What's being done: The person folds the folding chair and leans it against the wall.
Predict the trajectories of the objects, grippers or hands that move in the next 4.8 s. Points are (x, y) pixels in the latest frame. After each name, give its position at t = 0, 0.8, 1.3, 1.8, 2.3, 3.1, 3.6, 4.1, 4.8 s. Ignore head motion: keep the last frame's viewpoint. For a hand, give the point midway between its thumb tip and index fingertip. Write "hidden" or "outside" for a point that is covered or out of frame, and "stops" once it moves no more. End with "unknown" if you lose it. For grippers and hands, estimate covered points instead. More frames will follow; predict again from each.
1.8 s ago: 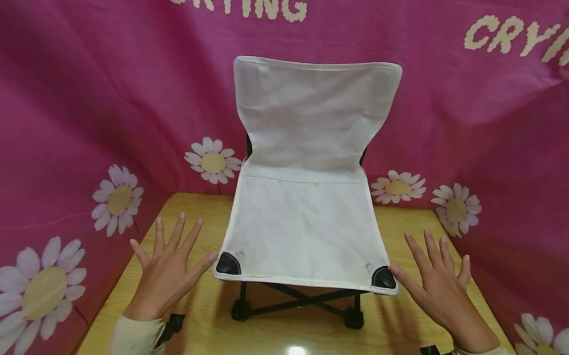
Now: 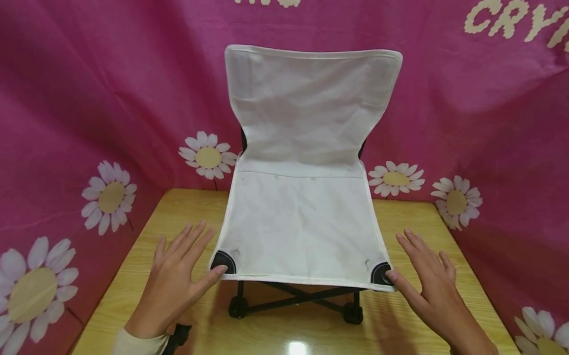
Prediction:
left hand: (227, 245) (236, 257) (237, 261) (237, 266) (232, 264) (233, 265) (235, 265) (233, 266) (238, 262)
right hand: (390, 250) (374, 268) (370, 273) (374, 278) stops

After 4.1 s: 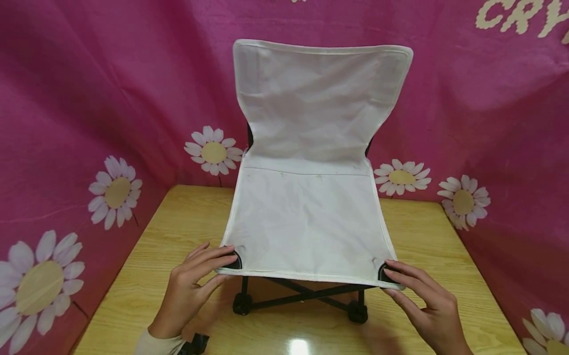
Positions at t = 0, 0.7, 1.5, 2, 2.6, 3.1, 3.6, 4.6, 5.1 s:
left hand: (239, 262) (243, 259) (244, 256) (245, 255) (246, 253) (247, 252) (249, 251) (250, 246) (252, 245)
right hand: (386, 276) (385, 275) (382, 272) (381, 271) (379, 270) (379, 270) (379, 267) (377, 265) (377, 264)

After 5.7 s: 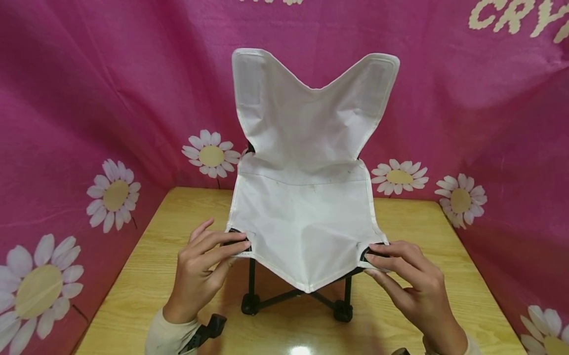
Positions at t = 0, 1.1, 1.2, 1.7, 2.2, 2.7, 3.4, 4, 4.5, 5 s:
right hand: (369, 261) (365, 257) (363, 257) (361, 254) (359, 254) (357, 254) (358, 252) (355, 252) (352, 251) (350, 250)

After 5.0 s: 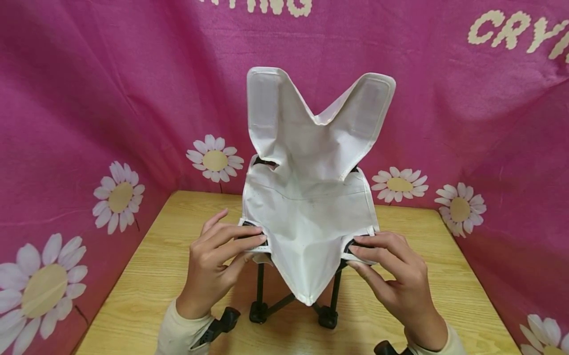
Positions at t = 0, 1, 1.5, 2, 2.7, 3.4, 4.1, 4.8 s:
left hand: (266, 239) (272, 238) (273, 237) (271, 235) (273, 240) (275, 239) (279, 239) (282, 239)

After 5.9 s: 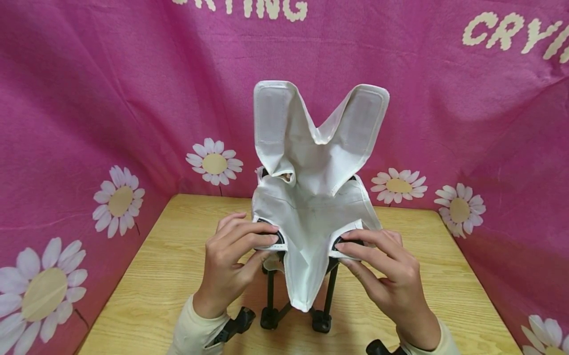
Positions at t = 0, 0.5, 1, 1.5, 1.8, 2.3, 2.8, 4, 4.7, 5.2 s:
left hand: (280, 239) (282, 238) (284, 237) (287, 237) (290, 237) (294, 240) (295, 239) (299, 237) stops
right hand: (341, 252) (341, 251) (341, 250) (340, 248) (340, 248) (335, 250) (335, 249) (335, 248) (333, 248) (329, 246)

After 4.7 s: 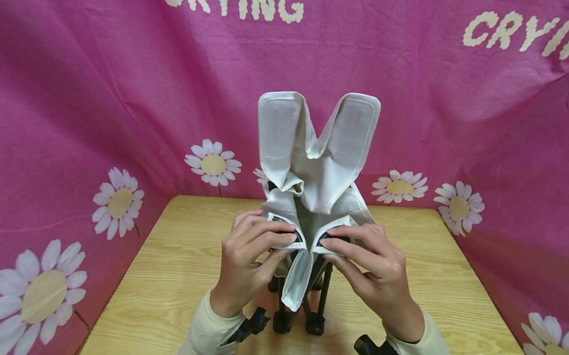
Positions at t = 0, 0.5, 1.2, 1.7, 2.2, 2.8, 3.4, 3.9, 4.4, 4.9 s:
left hand: (299, 236) (298, 236) (298, 235) (298, 235) (300, 235) (297, 236) (284, 239) (276, 239) (260, 236) (262, 250)
right hand: (327, 248) (323, 247) (321, 245) (319, 244) (320, 243) (320, 245) (322, 245) (333, 248) (347, 249) (350, 264)

